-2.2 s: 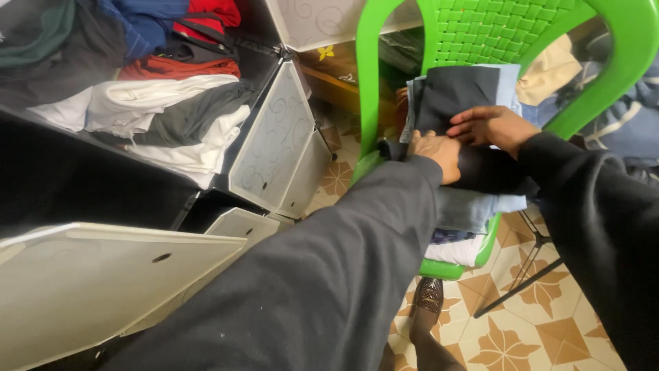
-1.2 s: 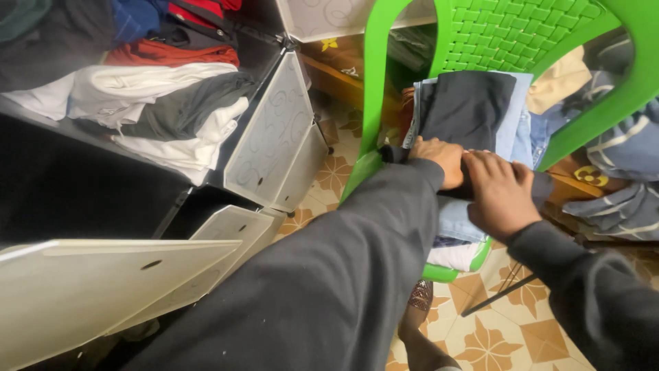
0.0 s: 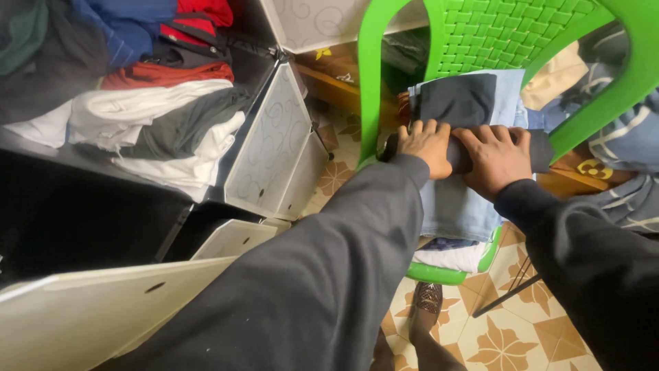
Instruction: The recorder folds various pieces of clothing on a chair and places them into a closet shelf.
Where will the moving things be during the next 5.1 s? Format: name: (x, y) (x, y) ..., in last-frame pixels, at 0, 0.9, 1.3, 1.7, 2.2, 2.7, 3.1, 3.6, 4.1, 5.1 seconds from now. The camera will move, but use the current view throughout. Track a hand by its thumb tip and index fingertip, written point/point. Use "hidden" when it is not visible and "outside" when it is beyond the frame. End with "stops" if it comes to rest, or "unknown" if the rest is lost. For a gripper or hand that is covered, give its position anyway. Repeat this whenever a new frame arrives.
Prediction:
black trousers: (461, 142) (476, 141) (477, 128) (488, 135) (470, 135) (490, 135) (499, 194) (545, 285) (539, 356) outside
left hand: (440, 165)/(445, 132) (462, 145)/(458, 119) (469, 159)/(469, 134) (470, 137)/(487, 96) (456, 139)/(463, 111) (479, 113)/(442, 128) (480, 132)/(498, 148) (573, 219)/(532, 202) outside/(612, 247) outside/(556, 150)
right hand: (464, 170)/(455, 134) (467, 183)/(472, 118) (471, 143)/(479, 119) (496, 141)/(492, 134) (466, 141)/(470, 119) (485, 136)/(492, 127) (514, 159)/(487, 164) (547, 143)/(538, 104) (645, 86)/(579, 51) unknown

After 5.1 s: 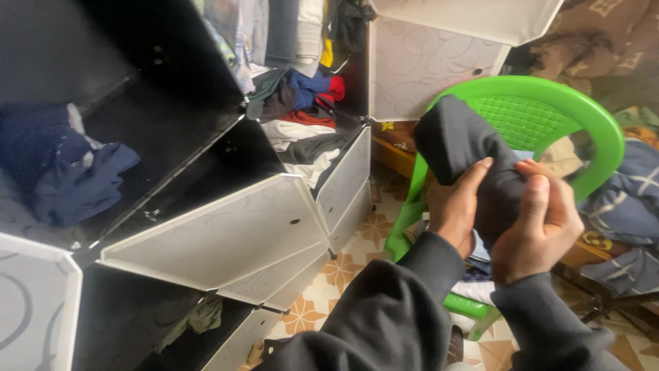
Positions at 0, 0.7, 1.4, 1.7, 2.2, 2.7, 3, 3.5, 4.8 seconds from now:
black trousers: (478, 170) (480, 161) (235, 149) (157, 160) (100, 132) (110, 135) (89, 139) (91, 144) (119, 132)
left hand: (482, 160)/(469, 157) (479, 158)/(465, 148) (198, 131)/(215, 135) (105, 144)/(151, 152) (80, 112)/(95, 124) (102, 136)/(96, 135) (62, 170)/(41, 165) (78, 223)/(57, 203) (144, 141)/(172, 124)
right hand: (541, 177)/(522, 167) (538, 176)/(530, 153) (247, 135)/(239, 98) (147, 145)/(139, 112) (89, 136)/(100, 104) (116, 142)/(113, 119) (109, 143)/(110, 115) (142, 151)/(120, 130) (163, 138)/(151, 131)

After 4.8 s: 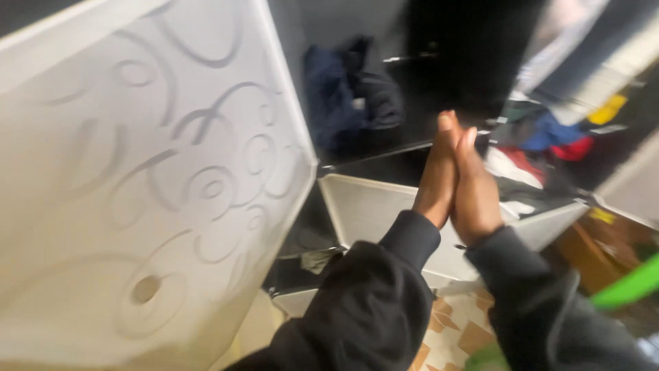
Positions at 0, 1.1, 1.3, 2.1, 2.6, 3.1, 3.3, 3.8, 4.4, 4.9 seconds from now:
left hand: (447, 126)/(452, 121) outside outside (582, 369)/(554, 349) (616, 361)/(612, 366) (572, 352)/(566, 355) (573, 360)/(567, 356) outside outside outside
right hand: (473, 135)/(445, 119) outside outside outside outside outside outside outside outside outside

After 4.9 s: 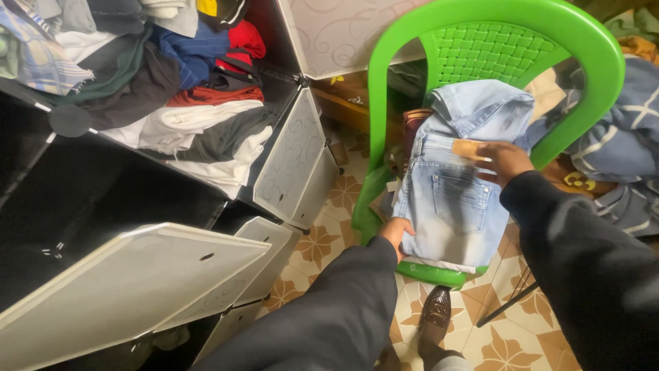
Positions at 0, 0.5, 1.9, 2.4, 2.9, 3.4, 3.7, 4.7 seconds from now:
light blue jeans: (461, 173) (465, 173) (499, 195) (475, 202) (502, 155) (535, 61) (459, 145) (460, 130)
left hand: (411, 229)/(415, 224) (418, 221)/(428, 216) (465, 116)/(470, 105) (443, 165)/(449, 171) (475, 107)/(473, 87) (481, 66)/(493, 42) (443, 145)/(436, 135) (445, 75)/(432, 64)
right hand: (485, 145)/(480, 146) (493, 187)/(495, 200) (545, 185)/(513, 173) (514, 192)/(496, 197) (545, 141)/(529, 128) (560, 112)/(567, 82) (493, 178)/(490, 171) (446, 201)/(444, 187)

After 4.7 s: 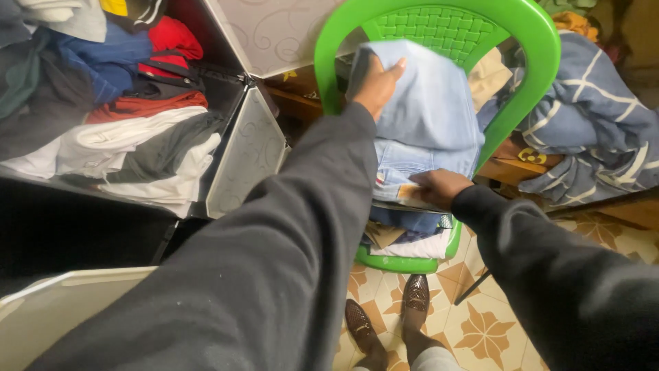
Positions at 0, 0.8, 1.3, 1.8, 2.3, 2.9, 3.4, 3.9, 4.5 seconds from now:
light blue jeans: (422, 124) (411, 139) (406, 147) (406, 149) (398, 147) (396, 139) (399, 147) (399, 152) (398, 158)
left hand: (402, 66)/(389, 55) (410, 196)/(416, 174) (416, 191)/(416, 185) (408, 205)/(410, 195) (413, 212)/(417, 201) (410, 192)/(412, 183) (408, 219)/(404, 196) (392, 208)/(395, 195) (406, 246)/(403, 207)
right hand: (417, 195)/(413, 181) (421, 183)/(424, 189) (425, 215)/(424, 174) (431, 216)/(425, 208) (404, 176)/(403, 150) (418, 167)/(406, 161) (419, 207)/(413, 185) (409, 218)/(410, 202) (405, 239)/(406, 203)

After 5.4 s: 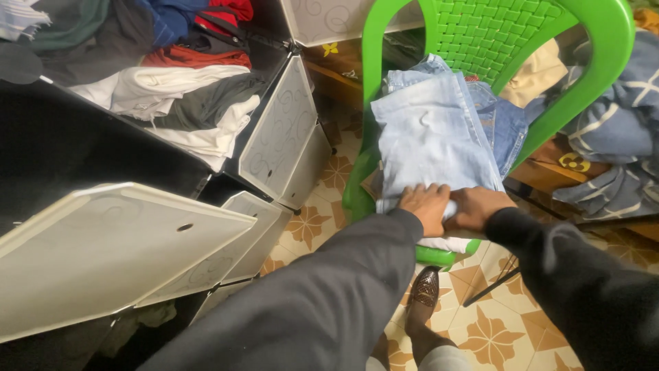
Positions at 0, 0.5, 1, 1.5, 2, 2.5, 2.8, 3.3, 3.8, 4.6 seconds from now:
light blue jeans: (435, 149) (439, 152) (440, 160) (455, 129) (477, 127) (472, 135) (479, 133) (469, 137) (472, 135) (477, 153)
left hand: (438, 225)/(439, 201) (447, 226)/(441, 213) (456, 245)/(455, 225) (468, 232)/(481, 203) (450, 182)/(458, 178) (440, 195)/(444, 189) (443, 194)/(454, 172) (432, 192)/(436, 181) (443, 201)/(454, 178) (434, 158)/(423, 150)
right hand: (449, 226)/(448, 199) (456, 217)/(437, 199) (455, 135)/(476, 147) (493, 92)/(481, 65) (554, 91)/(570, 75) (443, 221)/(455, 186) (452, 201)/(460, 183) (440, 225)/(446, 184) (455, 211)/(456, 200) (461, 220)/(462, 203)

